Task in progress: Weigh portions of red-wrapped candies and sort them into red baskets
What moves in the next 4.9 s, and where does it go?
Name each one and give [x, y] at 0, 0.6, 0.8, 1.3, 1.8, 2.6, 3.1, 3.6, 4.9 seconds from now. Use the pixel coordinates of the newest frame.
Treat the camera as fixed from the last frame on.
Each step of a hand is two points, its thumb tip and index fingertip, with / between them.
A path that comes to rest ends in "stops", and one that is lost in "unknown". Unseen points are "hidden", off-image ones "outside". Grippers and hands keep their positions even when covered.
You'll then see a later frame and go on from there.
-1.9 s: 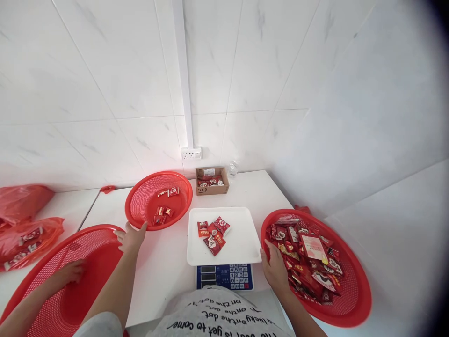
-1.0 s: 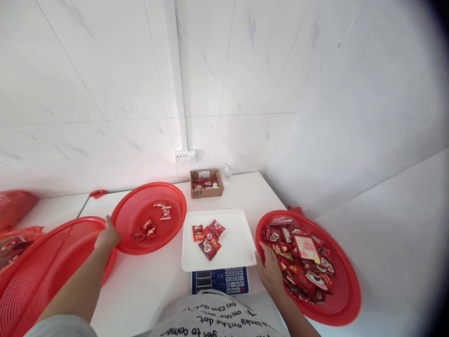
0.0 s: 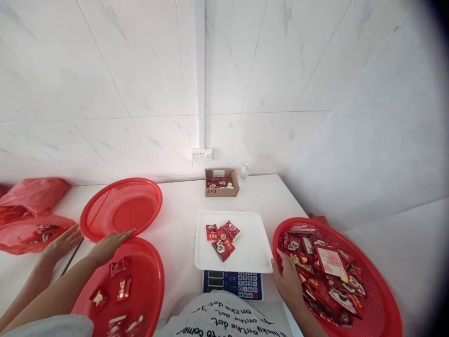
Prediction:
red plastic basket: [121, 211] [152, 206] [159, 213] stops
bunch of red-wrapped candies: [222, 239] [222, 239] [222, 239] [227, 235] [231, 236] [237, 240] [228, 235] [188, 225] [188, 225]
left hand: [115, 247]/[133, 231] [165, 235]/[166, 227] [180, 237]/[179, 229] [228, 248]/[226, 227] [214, 230]/[214, 228] [244, 249]/[241, 230] [228, 231]/[224, 229] [185, 222]/[180, 211] [234, 251]/[225, 252]
right hand: [273, 260]/[275, 250] [273, 260]/[275, 250] [273, 260]/[275, 250] [274, 259]/[275, 250] [275, 259]/[275, 249] [275, 259]/[275, 249] [274, 259]/[275, 249] [287, 272]/[280, 262] [315, 293]/[313, 279]

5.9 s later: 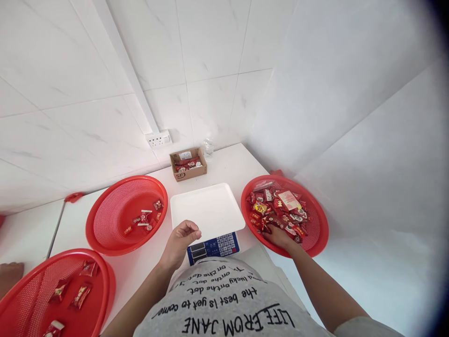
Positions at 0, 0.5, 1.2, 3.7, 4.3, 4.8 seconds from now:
bunch of red and orange wrapped candies: hidden hidden hidden [244, 208] [215, 212] [202, 215]
left hand: [201, 231]/[196, 232] [202, 233]/[193, 234] [202, 230]/[197, 231] [201, 234]/[199, 236] [218, 230]/[220, 213] [214, 232]/[215, 218]
right hand: [263, 233]/[263, 231] [265, 237]/[262, 226] [273, 208]/[272, 202] [247, 199]/[246, 195] [258, 218]/[255, 210] [251, 226]/[247, 221]

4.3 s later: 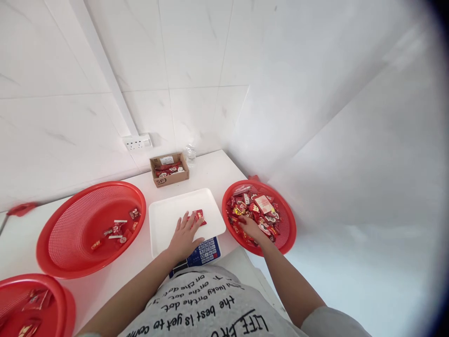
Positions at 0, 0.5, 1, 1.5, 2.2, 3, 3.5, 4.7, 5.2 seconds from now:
bunch of red and orange wrapped candies: [197, 218] [183, 222] [183, 224] [184, 224] [186, 226] [192, 223] [191, 221] [188, 221] [183, 219]
left hand: [200, 237]/[202, 220] [195, 239]/[197, 225] [191, 243]/[191, 226] [186, 241]/[184, 225] [177, 242]/[175, 227] [186, 237]/[181, 219] [199, 220]/[191, 206] [201, 228]/[199, 214] [200, 229]/[198, 215]
right hand: [238, 222]/[236, 215] [232, 231]/[228, 226] [229, 219]/[227, 219] [237, 212]/[237, 211] [199, 219]/[198, 215] [218, 221]/[214, 214] [234, 226]/[233, 221] stops

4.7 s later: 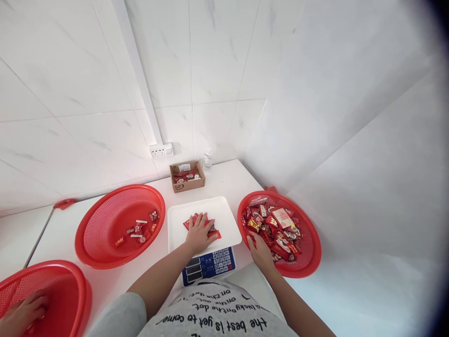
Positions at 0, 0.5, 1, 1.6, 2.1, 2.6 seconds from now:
left hand: [216, 235]/[214, 220] [215, 236]/[213, 222] [209, 238]/[208, 221] [208, 237]/[207, 222] [208, 238]/[209, 223] [145, 249]/[146, 239]

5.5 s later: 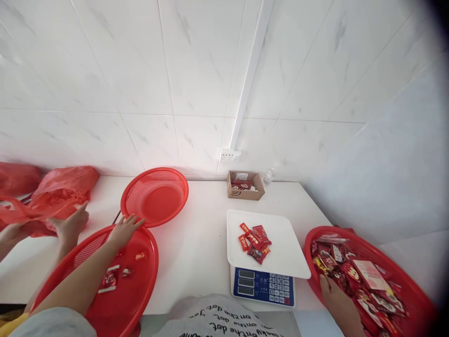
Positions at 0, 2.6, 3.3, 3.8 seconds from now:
red plastic basket: [155, 197] [189, 247] [213, 247] [213, 247]
left hand: [132, 233]/[147, 222] [189, 280]/[193, 257] [236, 268]/[231, 244] [269, 251]/[262, 233]
right hand: [327, 289]/[317, 275] [321, 277]/[317, 278] stops

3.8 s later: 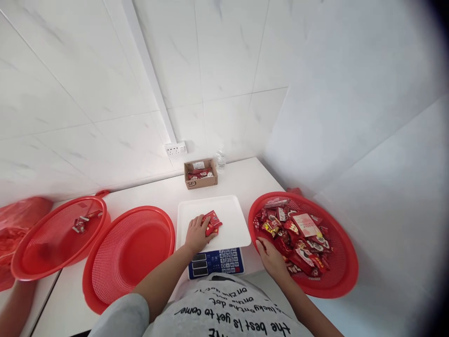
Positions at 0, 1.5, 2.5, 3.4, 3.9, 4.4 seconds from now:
bunch of red and orange wrapped candies: [210, 224] [216, 224] [158, 239] [155, 241] stops
left hand: [216, 233]/[211, 218] [221, 232]/[221, 218] [162, 235]/[154, 225] [178, 238]/[177, 226] [183, 238]/[182, 227] [186, 238]/[186, 228]
right hand: [258, 242]/[255, 240] [258, 240]/[255, 239] [270, 256]/[264, 254] [282, 255]/[299, 241] [305, 247]/[301, 244] [303, 248]/[299, 246]

